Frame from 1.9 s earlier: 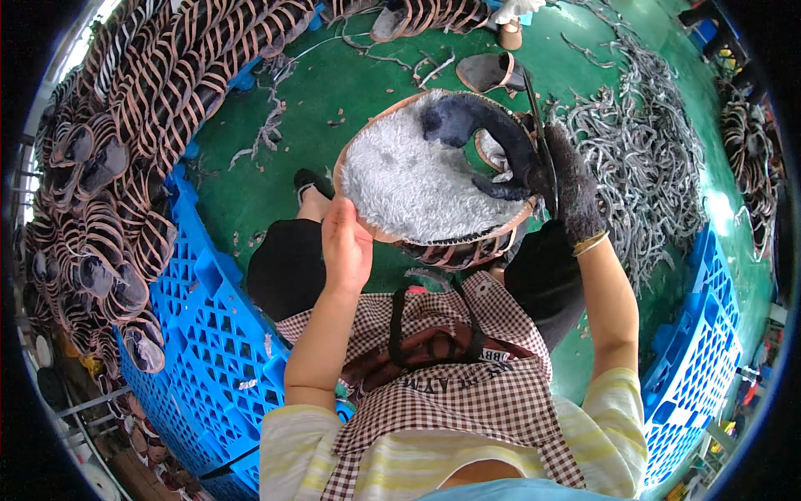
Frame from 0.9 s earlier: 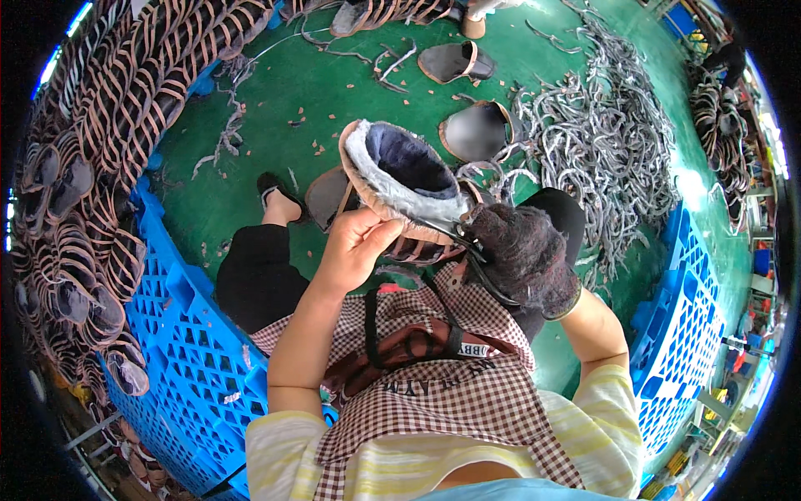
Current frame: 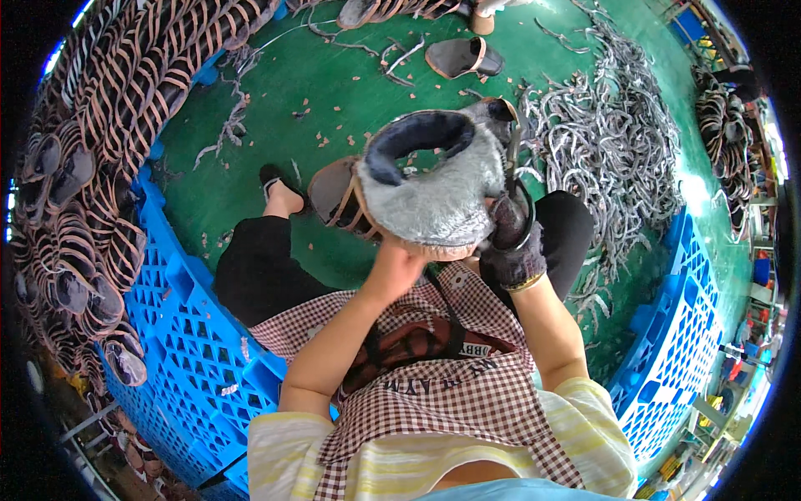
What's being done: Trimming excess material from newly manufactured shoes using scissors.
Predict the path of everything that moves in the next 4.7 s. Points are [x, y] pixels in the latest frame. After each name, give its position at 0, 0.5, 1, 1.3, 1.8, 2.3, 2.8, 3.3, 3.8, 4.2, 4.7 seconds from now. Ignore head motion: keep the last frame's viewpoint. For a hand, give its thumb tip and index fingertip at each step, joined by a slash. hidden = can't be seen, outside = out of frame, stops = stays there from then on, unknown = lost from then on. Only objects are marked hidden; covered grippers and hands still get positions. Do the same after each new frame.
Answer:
black-handled scissors: [512, 175] [515, 184] [471, 237] [465, 237] [461, 231] [456, 239] [466, 236] [485, 233] [473, 212] [538, 158] [459, 181]
black fur-lined shoe upper: [432, 179] [405, 167] [373, 179] [379, 184] [386, 182] [393, 179] [396, 192] [436, 222] [438, 226] [448, 220] [420, 113]
left hand: [428, 239]/[429, 220] [332, 171]/[344, 160] [316, 188]/[328, 166] [343, 197]/[357, 175] [373, 210]/[385, 191] [397, 221]/[405, 210] [412, 240]/[412, 236] [412, 252]/[422, 248] [427, 253]/[425, 254] [396, 251]/[410, 240] [344, 124]/[378, 121]
right hand: [475, 222]/[488, 184] [496, 199]/[512, 167] [472, 268]/[478, 220] [471, 258]/[476, 217] [467, 257]/[474, 214] [457, 277]/[467, 232] [472, 264]/[471, 217] [481, 260]/[481, 217] [489, 231]/[485, 189] [531, 164]/[519, 159] [463, 194]/[460, 167]

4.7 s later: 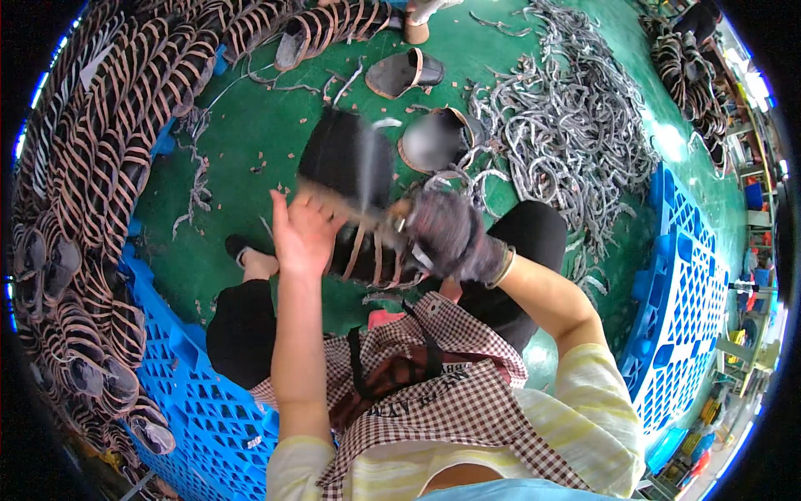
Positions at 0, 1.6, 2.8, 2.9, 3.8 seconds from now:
black-handled scissors: [400, 228] [500, 78] [503, 148] [502, 153] [466, 177]
black fur-lined shoe upper: [348, 169] [292, 236] stops
black fur-lined shoe upper: [436, 139] [373, 77] [337, 162] [334, 164] [384, 219]
left hand: [284, 193]/[316, 180] [352, 78]/[354, 65] [322, 153]/[320, 137] [320, 155]/[319, 136] [387, 307]/[387, 269]
right hand: [408, 238]/[398, 214] [479, 95]/[480, 79] [565, 176]/[562, 163] [521, 174]/[515, 153] [480, 214]/[479, 176]

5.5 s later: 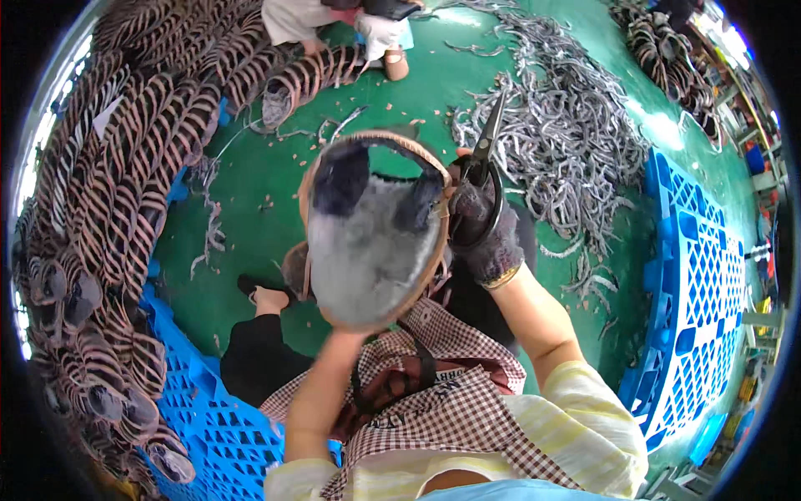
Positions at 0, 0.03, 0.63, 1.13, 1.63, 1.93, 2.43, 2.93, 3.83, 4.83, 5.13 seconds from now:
black-handled scissors: [479, 163] [471, 164] [402, 199] [402, 244] [386, 257] [376, 277] [371, 276] [372, 277] [362, 279] [416, 215] [426, 212]
black fur-lined shoe upper: [376, 232] [367, 229] [293, 239] [273, 261] [283, 263] [287, 262] [295, 261] [313, 259] [311, 255] [358, 257] [355, 256]
left hand: [349, 248]/[384, 216] [368, 271]/[401, 236] [315, 274]/[303, 245] [303, 283]/[291, 258] [268, 281]/[272, 263] [280, 289]/[288, 269] [309, 284]/[317, 270] [350, 288]/[358, 283] [300, 277]/[312, 269] [288, 258]/[300, 255] [287, 261]/[294, 255]
right hand: [452, 189]/[454, 160] [445, 191]/[453, 159] [393, 234]/[393, 194] [415, 266]/[407, 228] [403, 275]/[388, 242] [395, 288]/[373, 255] [394, 294]/[366, 251] [381, 310]/[372, 259] [377, 306]/[366, 263] [408, 249]/[399, 216] [417, 258]/[417, 212]

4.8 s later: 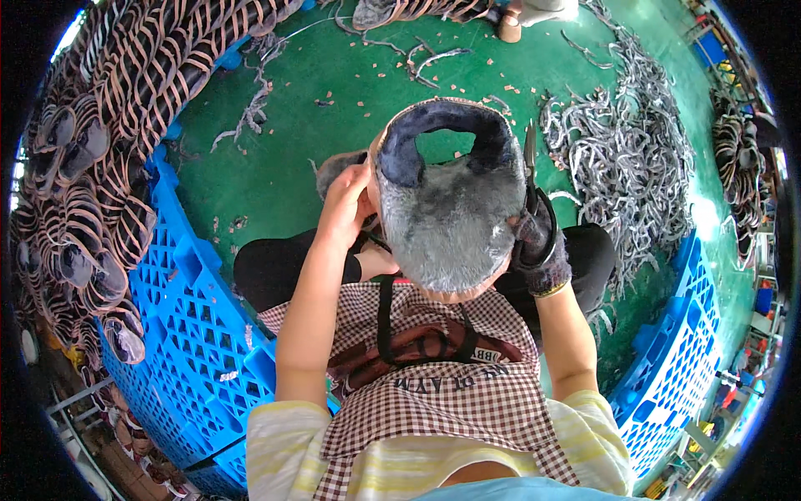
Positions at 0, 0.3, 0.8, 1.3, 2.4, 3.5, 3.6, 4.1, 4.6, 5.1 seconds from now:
black-handled scissors: [531, 185] [535, 187] [514, 152] [458, 187] [459, 184] [522, 94] [524, 125] [521, 157] [404, 65] [456, 114]
black fur-lined shoe upper: [448, 198] [447, 196] [411, 229] [403, 293] [416, 192] [392, 111] [335, 91] [329, 186] stops
bunch of gray fur trimmings: [427, 64] [427, 64] [427, 64] [427, 64] [427, 64] [427, 64] [427, 64] [427, 64] [424, 51] [589, 183]
left hand: [362, 165]/[376, 168] [366, 169]/[375, 165] [334, 160]/[352, 153] [411, 190]/[424, 198] [391, 195]/[389, 190] [317, 123]/[311, 123] [308, 145]/[300, 141] [338, 186]/[344, 193] [335, 198]/[340, 203] [330, 205]/[334, 213]
right hand: [514, 216]/[506, 176] [513, 228]/[519, 180] [539, 161]/[527, 126] [494, 173]/[480, 147] [486, 204]/[476, 164] [521, 105]/[506, 108] [514, 134]/[521, 132] [515, 170]/[521, 158] [405, 66]/[412, 61] [566, 147]/[575, 141]

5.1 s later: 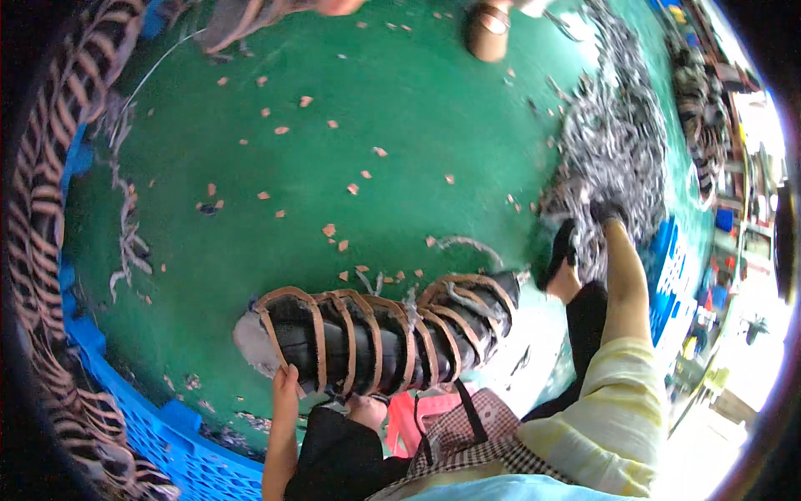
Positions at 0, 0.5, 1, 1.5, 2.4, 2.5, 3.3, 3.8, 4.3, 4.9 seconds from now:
black-handled scissors: [414, 171] [490, 232] [539, 215] [530, 226] stops
black fur-lined shoe upper: [275, 336] [278, 332] [299, 337] [281, 339] [278, 340] [290, 357] hidden hidden hidden hidden
stack of nested black shoe uppers: [382, 341] [382, 341] [382, 341] [382, 341] [394, 344] [400, 358] [342, 339] [304, 298] [384, 287] [396, 281]
white tying strap: [160, 63] [160, 63] [160, 63] [160, 63] [509, 162] [511, 161] [504, 186] [404, 109] [469, 106] [307, 316]
left hand: [291, 366]/[297, 364] [286, 364]/[286, 358] [307, 351]/[290, 331] [283, 364]/[265, 348] [269, 347]/[277, 340] [276, 354]/[283, 347] [310, 321]/[319, 314] [355, 308]/[362, 304] [375, 301]/[381, 298] [292, 342]/[300, 345]
right hand: [562, 185]/[569, 171] [508, 247]/[499, 233] [538, 230]/[544, 212] [493, 267]/[494, 256] [510, 293]/[508, 289] [514, 294]/[506, 292] [430, 258]/[417, 239] [447, 274]/[443, 248] [420, 316]/[419, 285] [333, 265]/[336, 254]

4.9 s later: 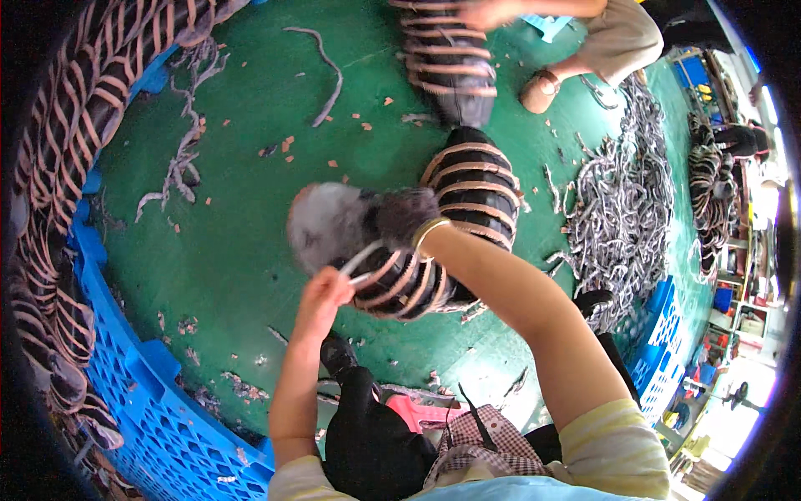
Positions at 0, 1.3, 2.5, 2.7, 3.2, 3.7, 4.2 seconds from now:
stack of nested black shoe uppers: [444, 244] [401, 298] [341, 362] stops
stack of nested black shoe uppers: [448, 56] [437, 118] [337, 234] [327, 234] stops
white tying strap: [358, 259] [322, 297] [341, 263] [357, 312] [346, 296] [350, 290] [348, 271]
left hand: [336, 280]/[340, 287] [354, 310]/[365, 303] [335, 299]/[330, 300] [341, 326]/[340, 326] [342, 295]/[342, 291] [333, 320]/[332, 324] [352, 324]/[350, 320]
right hand: [385, 230]/[388, 224] [410, 51]/[408, 70] [347, 316]/[353, 307] [342, 311]/[348, 302] [346, 298]/[340, 294] [356, 290]/[354, 283] [358, 300]/[360, 289]

